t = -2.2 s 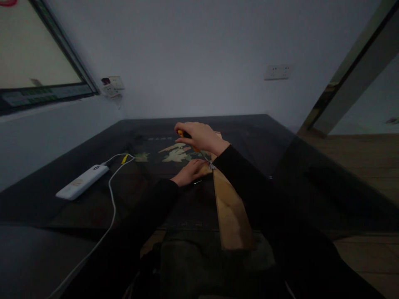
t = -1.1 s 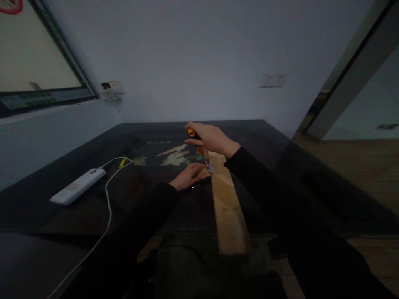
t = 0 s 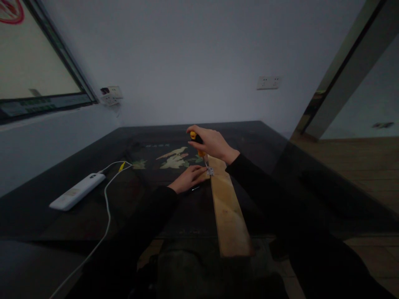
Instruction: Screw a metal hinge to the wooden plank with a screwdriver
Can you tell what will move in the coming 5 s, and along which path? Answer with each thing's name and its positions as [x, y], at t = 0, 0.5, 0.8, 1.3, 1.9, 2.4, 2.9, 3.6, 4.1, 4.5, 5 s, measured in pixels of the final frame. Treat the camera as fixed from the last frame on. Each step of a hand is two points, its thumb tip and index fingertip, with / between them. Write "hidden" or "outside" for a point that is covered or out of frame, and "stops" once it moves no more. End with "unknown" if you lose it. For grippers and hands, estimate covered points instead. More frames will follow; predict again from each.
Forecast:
yellow and black screwdriver: [200, 150] [200, 147] [205, 142] [244, 156] [247, 161] [247, 161] [247, 161] [248, 161] [249, 161] [249, 160] [236, 153]
small metal screw: [195, 189] [195, 189] [195, 189] [195, 189] [195, 189] [195, 189] [196, 188] [207, 175] [209, 171] stops
left hand: [204, 180]/[209, 170] [205, 180]/[208, 170] [205, 180]/[208, 169] [205, 181]/[207, 168] [205, 181]/[207, 167] [200, 175]/[201, 170] [196, 189]/[195, 187] [204, 179]/[206, 176] [209, 172]/[210, 170] stops
right hand: [190, 143]/[188, 132] [188, 139]/[191, 129] [197, 132]/[200, 122] [252, 140]/[257, 140] [258, 147]/[261, 149] [258, 148]/[261, 149] [258, 147]/[261, 150] [259, 147]/[262, 149] [259, 147]/[263, 149] [260, 146]/[263, 148] [246, 138]/[251, 138]

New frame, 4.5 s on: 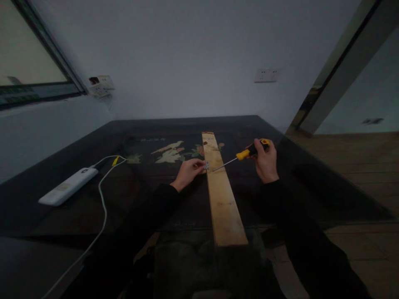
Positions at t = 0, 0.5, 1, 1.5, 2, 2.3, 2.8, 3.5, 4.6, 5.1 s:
yellow and black screwdriver: [244, 154] [232, 146] [229, 147] [224, 145] [211, 143] [204, 139] [203, 138] [200, 138] [197, 142] [198, 141]
right hand: [256, 139]/[259, 142] [242, 131]/[247, 131] [237, 133]/[244, 132] [229, 132]/[235, 129] [205, 130]/[212, 124] [194, 127]/[199, 121] [192, 127]/[198, 120] [189, 127]/[195, 119] [190, 130]/[183, 128] [188, 129]/[188, 126]

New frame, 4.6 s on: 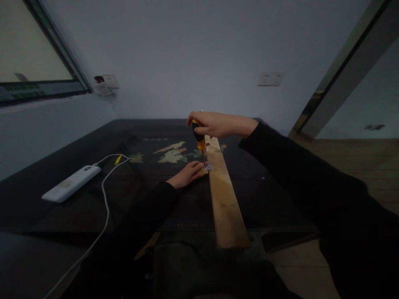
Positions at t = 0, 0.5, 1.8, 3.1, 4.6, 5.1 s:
right hand: [195, 131]/[188, 129] [192, 130]/[192, 127] [189, 139]/[187, 135] [184, 135]/[188, 127] [192, 135]/[186, 134] [190, 138]/[189, 135]

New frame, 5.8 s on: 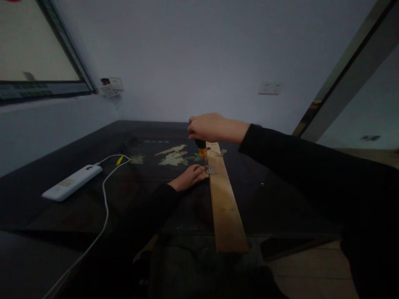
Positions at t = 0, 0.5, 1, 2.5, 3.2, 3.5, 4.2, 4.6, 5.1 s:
yellow and black screwdriver: [202, 149] [202, 151] [199, 154] [196, 155] [199, 152] [198, 149] [252, 168] [255, 172] [257, 175]
right hand: [191, 136]/[193, 135] [183, 140]/[194, 135] [181, 144]/[190, 138] [183, 151]/[181, 146] [186, 146]/[186, 140] [187, 140]/[188, 135] [257, 172]/[254, 165] [257, 180]/[255, 168] [259, 182]/[257, 170]

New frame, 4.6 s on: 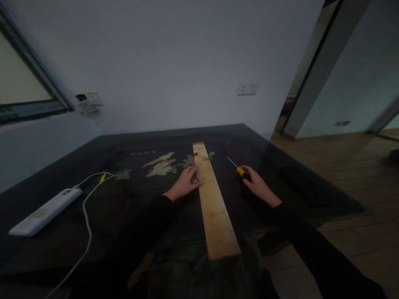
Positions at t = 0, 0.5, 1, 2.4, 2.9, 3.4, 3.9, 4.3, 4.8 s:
yellow and black screwdriver: [241, 171] [243, 173] [256, 171] stops
long wooden plank: [212, 203] [212, 203] [212, 203] [212, 203] [211, 202] [213, 203] [223, 199] [235, 196] [245, 190]
small wooden block: hidden hidden hidden hidden hidden hidden [202, 179] [213, 175] [224, 171]
small metal hinge: [198, 175] [198, 175] [198, 175] [197, 175] [198, 176] [198, 176] [207, 174] [219, 171] [229, 168]
left hand: [202, 183]/[199, 168] [202, 181]/[200, 172] [201, 182]/[199, 170] [196, 184]/[197, 172] [196, 184]/[197, 171] [197, 184]/[197, 171] [206, 182]/[206, 169] [219, 179]/[218, 167] [229, 175]/[227, 163]
right hand: [244, 178]/[241, 167] [246, 180]/[243, 169] [258, 177]/[258, 168] [202, 166]/[201, 164] [197, 193]/[203, 173] [200, 191]/[203, 175] [210, 188]/[211, 175] [223, 185]/[224, 173] [233, 180]/[233, 170]

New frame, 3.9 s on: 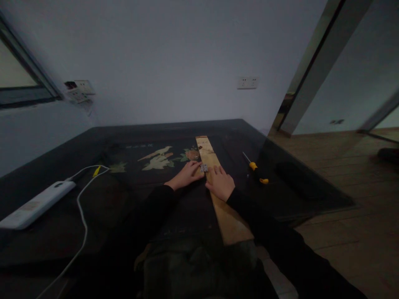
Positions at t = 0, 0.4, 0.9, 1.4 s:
long wooden plank: [220, 193] [232, 190] [242, 184] [242, 184]
small wooden block: [199, 173] [211, 169] [221, 165] [222, 166]
small metal hinge: [204, 168] [217, 165] [227, 162] [227, 162]
left hand: [204, 176]/[204, 164] [216, 174]/[216, 162] [226, 169]/[225, 158] [227, 168]/[225, 158]
right hand: [208, 182]/[209, 169] [220, 179]/[221, 168] [231, 174]/[231, 164] [231, 176]/[232, 165]

